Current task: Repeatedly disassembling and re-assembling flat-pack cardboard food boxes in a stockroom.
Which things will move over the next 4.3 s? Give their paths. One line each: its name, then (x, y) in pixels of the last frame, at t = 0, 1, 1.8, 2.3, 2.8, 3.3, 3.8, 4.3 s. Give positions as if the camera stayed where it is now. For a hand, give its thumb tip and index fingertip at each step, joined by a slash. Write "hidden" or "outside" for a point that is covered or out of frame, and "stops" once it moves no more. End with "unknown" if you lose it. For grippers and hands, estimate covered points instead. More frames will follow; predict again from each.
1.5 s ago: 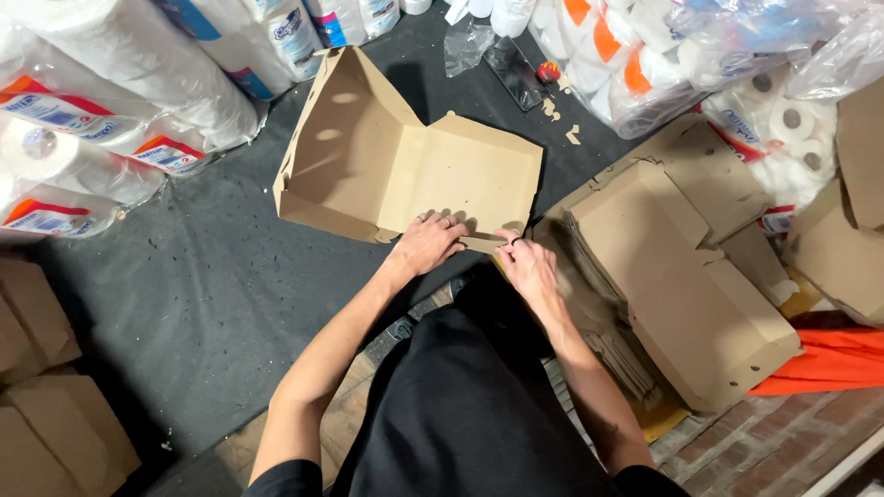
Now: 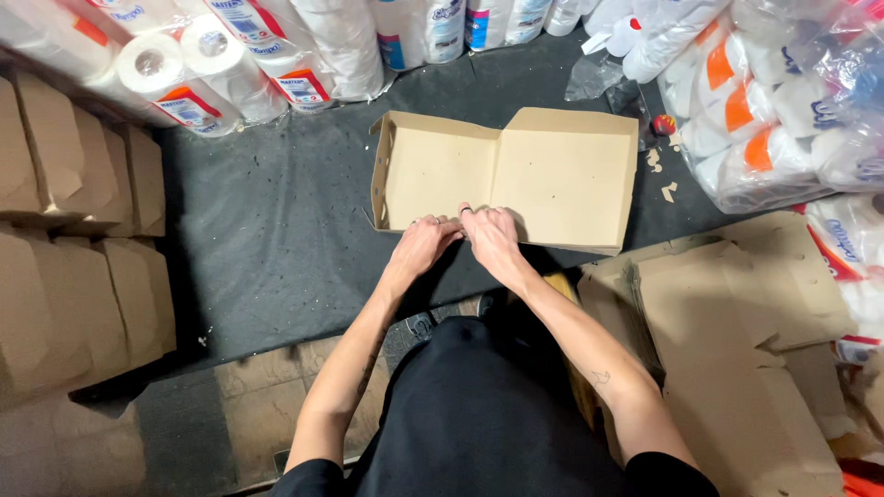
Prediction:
brown cardboard clamshell food box: (500, 177) (505, 146) (505, 148) (506, 149) (503, 148) (480, 201) (478, 203) (468, 203)
left hand: (459, 239)/(457, 234) (469, 262)/(459, 255) (405, 229)/(408, 228) (421, 236)/(425, 236) (420, 232)/(421, 228) (398, 223)/(415, 230) (425, 222)/(410, 217) (418, 227)/(403, 217)
right hand: (477, 233)/(472, 222) (511, 277)/(514, 260) (502, 269)/(505, 271) (504, 271)/(504, 272) (531, 184)/(551, 162) (543, 228)/(540, 213) (507, 253)/(533, 243) (493, 251)/(511, 242)

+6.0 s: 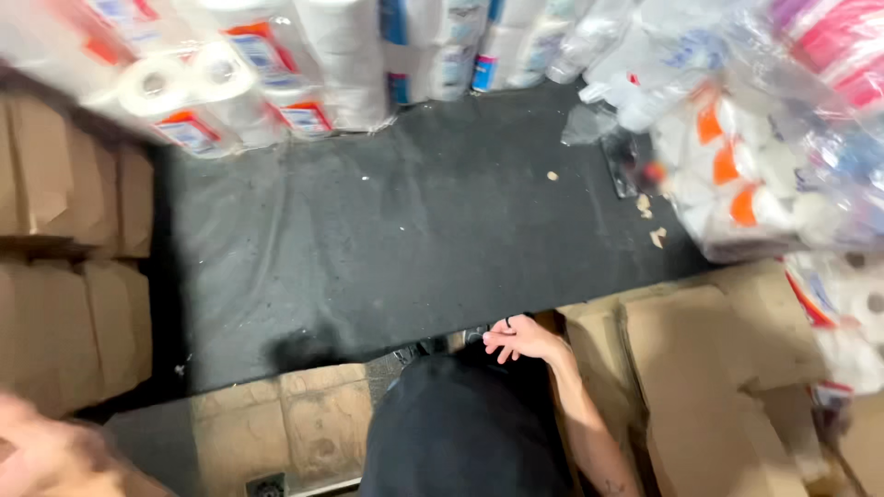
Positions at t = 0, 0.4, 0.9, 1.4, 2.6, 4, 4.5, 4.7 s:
brown cardboard clamshell food box: (707, 398) (754, 421) (763, 426) outside (488, 211) (512, 220) stops
left hand: (110, 335)/(77, 362) (477, 324)/(481, 321) (474, 314)/(476, 308) (480, 318)/(481, 314) (467, 263)/(470, 259) (384, 285)/(390, 280) (410, 272)/(403, 268) (403, 272)/(395, 269)
right hand: (486, 332)/(490, 341) (635, 348)/(657, 349) (693, 368)/(688, 365) (789, 485)/(787, 473) (529, 256)/(534, 247) (455, 296)/(448, 275) (456, 268)/(451, 269) (459, 268)/(454, 273)

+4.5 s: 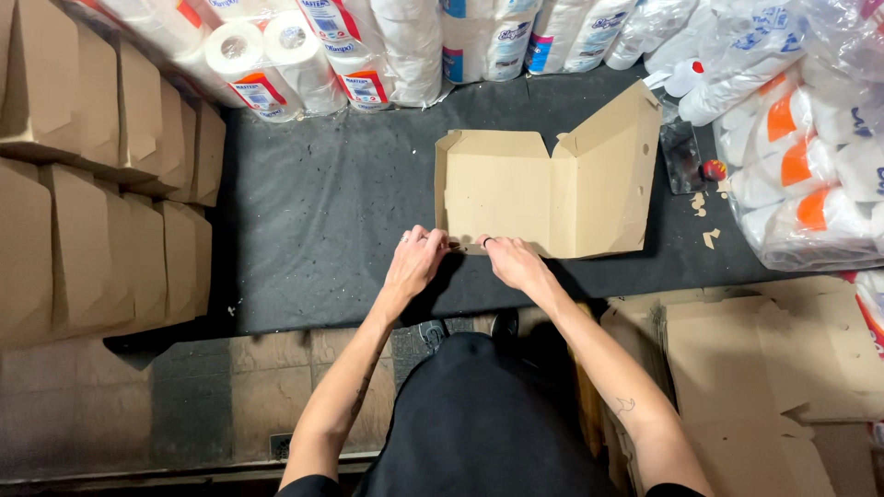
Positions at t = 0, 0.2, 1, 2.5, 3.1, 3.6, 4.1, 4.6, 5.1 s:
brown cardboard clamshell food box: (555, 191) (551, 190) (563, 196) (525, 190) (527, 179) (520, 183) (511, 184) (524, 160) (547, 162)
left hand: (448, 251)/(442, 246) (442, 250)/(434, 246) (433, 209)/(432, 203) (552, 269)/(541, 259) (495, 268)/(509, 247) (483, 237)/(477, 236) (467, 244)/(469, 244) (450, 269)/(461, 264) (522, 275)/(516, 261)
right hand: (493, 252)/(488, 253) (496, 251)/(491, 256) (505, 274)/(508, 282) (612, 305)/(608, 299) (621, 281)/(622, 283) (505, 248)/(509, 246) (489, 249)/(483, 223) (539, 238)/(526, 195) (531, 290)/(544, 272)

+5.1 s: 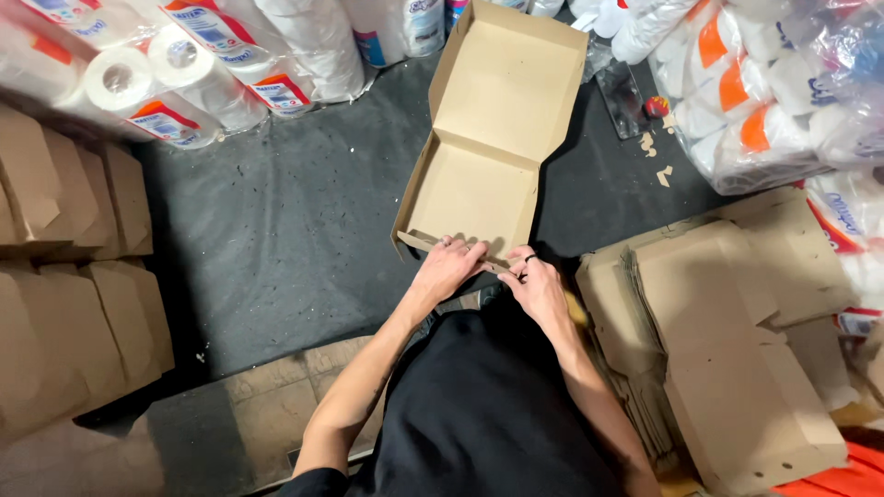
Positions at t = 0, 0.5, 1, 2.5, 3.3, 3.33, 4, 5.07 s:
brown cardboard clamshell food box: (490, 145) (493, 149) (493, 148) (500, 158) (485, 212) (487, 212) (322, 244) hidden
left hand: (489, 265)/(481, 252) (377, 257)/(397, 243) (394, 239)/(387, 237) (428, 259)/(426, 236) (444, 246)/(422, 236) (444, 246)/(420, 237) (312, 327)/(269, 319) unknown
right hand: (501, 277)/(510, 257) (497, 275)/(500, 248) (496, 275)/(498, 249) (555, 192)/(562, 171) (534, 252)/(543, 243) (530, 252)/(540, 244) (436, 281)/(425, 257) (443, 296)/(434, 284)

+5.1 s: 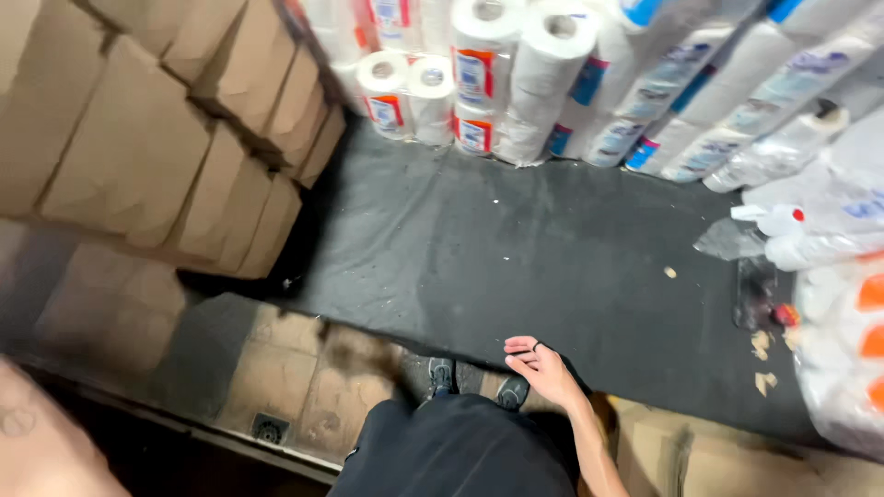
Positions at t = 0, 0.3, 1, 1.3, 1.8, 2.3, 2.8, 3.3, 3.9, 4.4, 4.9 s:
brown cardboard clamshell food box: (753, 472) (753, 472) outside outside outside (661, 285) (609, 280) (617, 281) (624, 273) stops
right hand: (512, 361)/(509, 347) (613, 391)/(616, 387) outside outside outside (530, 315)/(524, 284) (609, 367)/(613, 353) (608, 344)/(610, 325) (614, 339)/(612, 309) (597, 338)/(593, 328) (543, 328)/(535, 309)

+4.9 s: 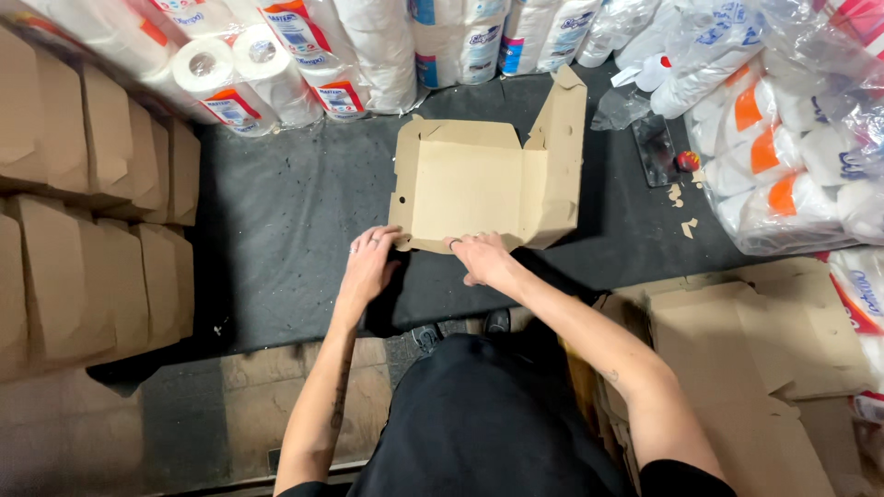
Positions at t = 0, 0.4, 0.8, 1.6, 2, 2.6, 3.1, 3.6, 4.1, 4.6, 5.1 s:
brown cardboard clamshell food box: (504, 179) (519, 179) (523, 175) (538, 218) (534, 226) (506, 187) (534, 196) (523, 192) (525, 200) (519, 200) (516, 195)
left hand: (401, 267)/(402, 239) (401, 241)/(398, 239) (426, 238)/(428, 237) (432, 220)/(466, 224) (451, 258)/(456, 240) (538, 281)/(526, 269) (556, 272)/(544, 268) (530, 281)/(537, 263) (486, 252)/(482, 253) (484, 242)/(481, 251) (480, 240)/(479, 248)
right hand: (472, 262)/(459, 248) (448, 235)/(456, 242) (449, 237)/(457, 243) (497, 326)/(495, 300) (501, 328)/(505, 306) (548, 322)/(563, 296) (605, 311)/(609, 307) (594, 292)/(596, 291) (503, 273)/(510, 253) (504, 256)/(507, 255) (506, 252)/(504, 236)

